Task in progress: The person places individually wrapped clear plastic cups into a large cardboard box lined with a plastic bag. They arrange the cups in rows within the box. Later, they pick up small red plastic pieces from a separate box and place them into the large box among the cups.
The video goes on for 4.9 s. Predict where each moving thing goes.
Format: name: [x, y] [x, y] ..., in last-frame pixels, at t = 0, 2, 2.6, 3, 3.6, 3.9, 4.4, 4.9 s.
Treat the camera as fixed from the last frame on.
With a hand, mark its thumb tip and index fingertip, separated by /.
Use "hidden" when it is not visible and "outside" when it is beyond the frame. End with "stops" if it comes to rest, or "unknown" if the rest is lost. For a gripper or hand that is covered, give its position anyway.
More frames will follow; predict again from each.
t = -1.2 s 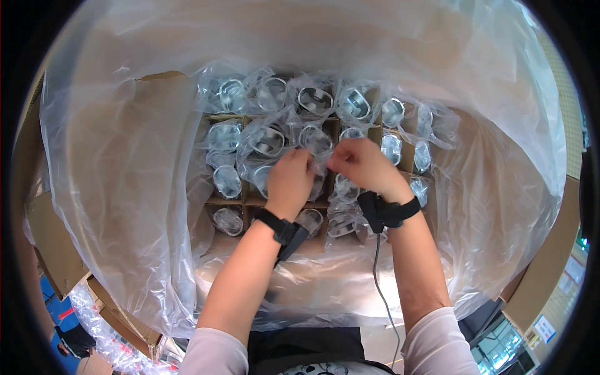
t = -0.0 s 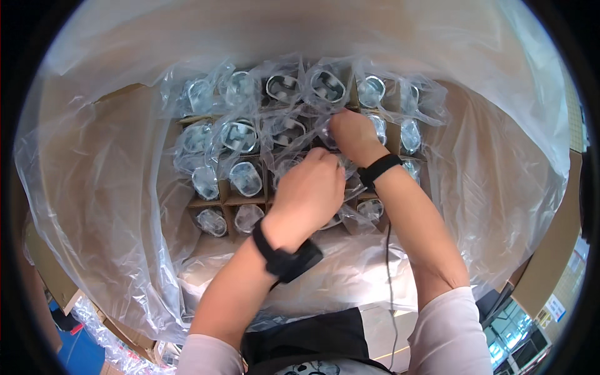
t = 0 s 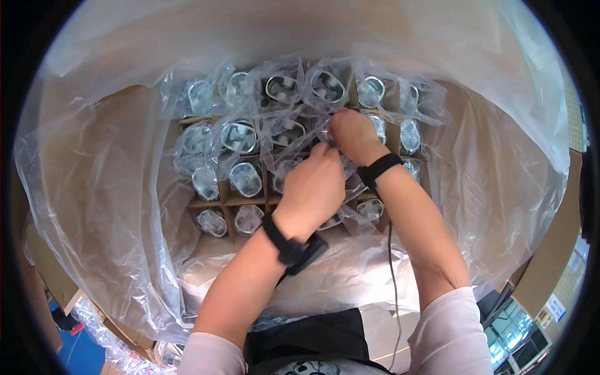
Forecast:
clear plastic cup wrapper: [377, 128] [365, 135] [377, 137] [376, 131] hidden hidden hidden hidden
left hand: [339, 165]/[331, 152] [378, 169]/[362, 151] [366, 153]/[365, 148] [368, 121]/[363, 122] [408, 183]/[406, 177] [402, 173]/[393, 167] [402, 161]/[396, 155] [396, 152]/[391, 145]
right hand: [339, 136]/[338, 130] [375, 142]/[378, 143] [403, 141]/[411, 125] [383, 142]/[400, 124] [406, 132]/[404, 122] [425, 160]/[421, 148] [434, 161]/[433, 152] [424, 159]/[425, 150]

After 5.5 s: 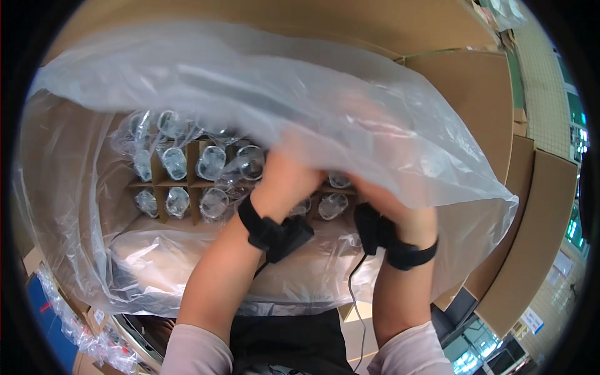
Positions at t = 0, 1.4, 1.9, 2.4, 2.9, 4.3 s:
large translucent plastic liner bag: [291, 103] [91, 61] stops
left hand: [327, 147]/[327, 134] [177, 167]/[179, 154] [161, 193]/[163, 193] [168, 167]/[161, 160] [145, 154]/[151, 161] [213, 185]/[213, 181]
right hand: [350, 143]/[358, 111] [176, 163]/[188, 165] [178, 182]/[173, 165] [185, 164]/[192, 153] [185, 188]/[187, 185] [230, 166]/[231, 165]

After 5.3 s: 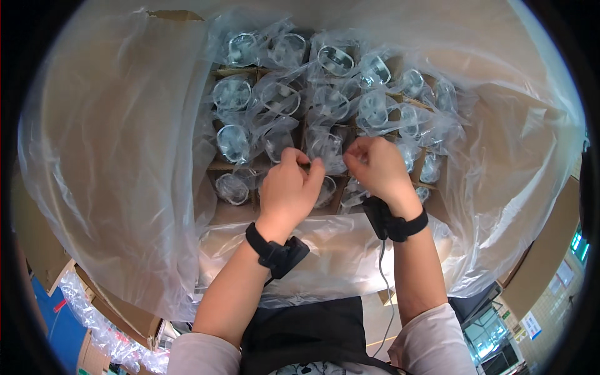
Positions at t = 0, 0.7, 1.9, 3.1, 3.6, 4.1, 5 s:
clear plastic cup wrapper: hidden hidden hidden [393, 152] [406, 168] [405, 165] [402, 164]
left hand: [312, 166]/[303, 166] [217, 161]/[220, 157] [232, 174]/[226, 165] [397, 176]/[398, 164] [406, 174]/[406, 166] [397, 167]/[393, 161] [431, 186]/[423, 179]
right hand: [343, 158]/[350, 152] [353, 150]/[357, 134] [227, 110]/[218, 102] [400, 165]/[399, 162] [419, 175]/[418, 178] [422, 179]/[418, 180] [450, 193]/[459, 175]

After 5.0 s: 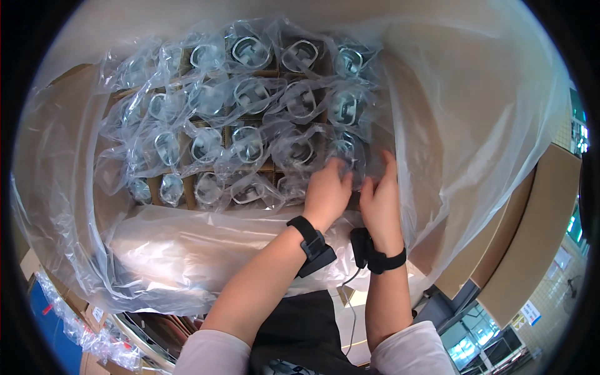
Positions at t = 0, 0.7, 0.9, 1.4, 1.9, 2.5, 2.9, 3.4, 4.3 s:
left hand: [347, 171]/[338, 163] [344, 178]/[350, 154] [336, 175]/[335, 166] [332, 241]/[324, 211] [294, 227]/[292, 213] [294, 213]/[287, 210] [304, 215]/[311, 201] [274, 221]/[277, 202] [304, 230]/[316, 210]
right hand: [371, 177]/[383, 153] [371, 146]/[370, 144] [375, 142]/[375, 140] [369, 198]/[365, 186] [301, 185]/[302, 181] [317, 208]/[319, 186] [328, 197]/[328, 182] [311, 222]/[295, 190] [341, 218]/[334, 202]

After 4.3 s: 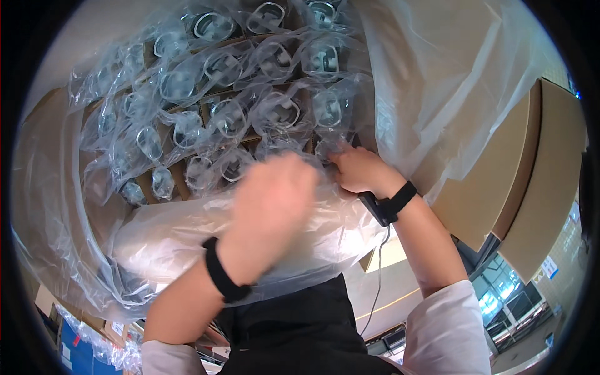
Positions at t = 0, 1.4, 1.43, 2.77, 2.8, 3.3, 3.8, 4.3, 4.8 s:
clear plastic cup wrapper: [330, 150] [330, 139] [327, 138] [344, 145] [343, 147] [326, 152] [322, 154] hidden hidden
clear plastic cup wrapper: [199, 172] [199, 172] [199, 172] [199, 172] [199, 172] [199, 172] [199, 172] [197, 168] [218, 165]
left hand: [300, 197]/[309, 172] [335, 187]/[329, 189] [333, 187]/[327, 188] [320, 149]/[323, 142] [324, 150]/[327, 144] [335, 237]/[329, 215] [294, 225]/[276, 214] [186, 293]/[183, 288] [203, 169]/[207, 169]
right hand: [343, 178]/[333, 163] [335, 149]/[339, 142] [336, 148]/[339, 142] [355, 166]/[361, 160] [352, 161]/[359, 153] [370, 164]/[367, 162] [335, 183]/[329, 175] [187, 204]/[187, 196] [192, 186]/[194, 176]

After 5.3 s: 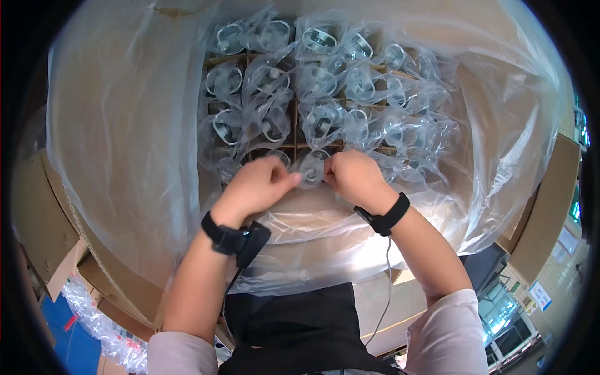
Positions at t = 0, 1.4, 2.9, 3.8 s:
clear plastic cup wrapper: [276, 159] [278, 164] [266, 168] hidden
clear plastic cup wrapper: [228, 171] [228, 171] hidden [223, 187]
left hand: [299, 185]/[280, 180] [271, 181]/[268, 168] [247, 181]/[235, 176] [234, 214]/[229, 210]
right hand: [331, 176]/[334, 177] [317, 204]/[329, 201] [288, 194]/[293, 193] [232, 190]/[230, 185]

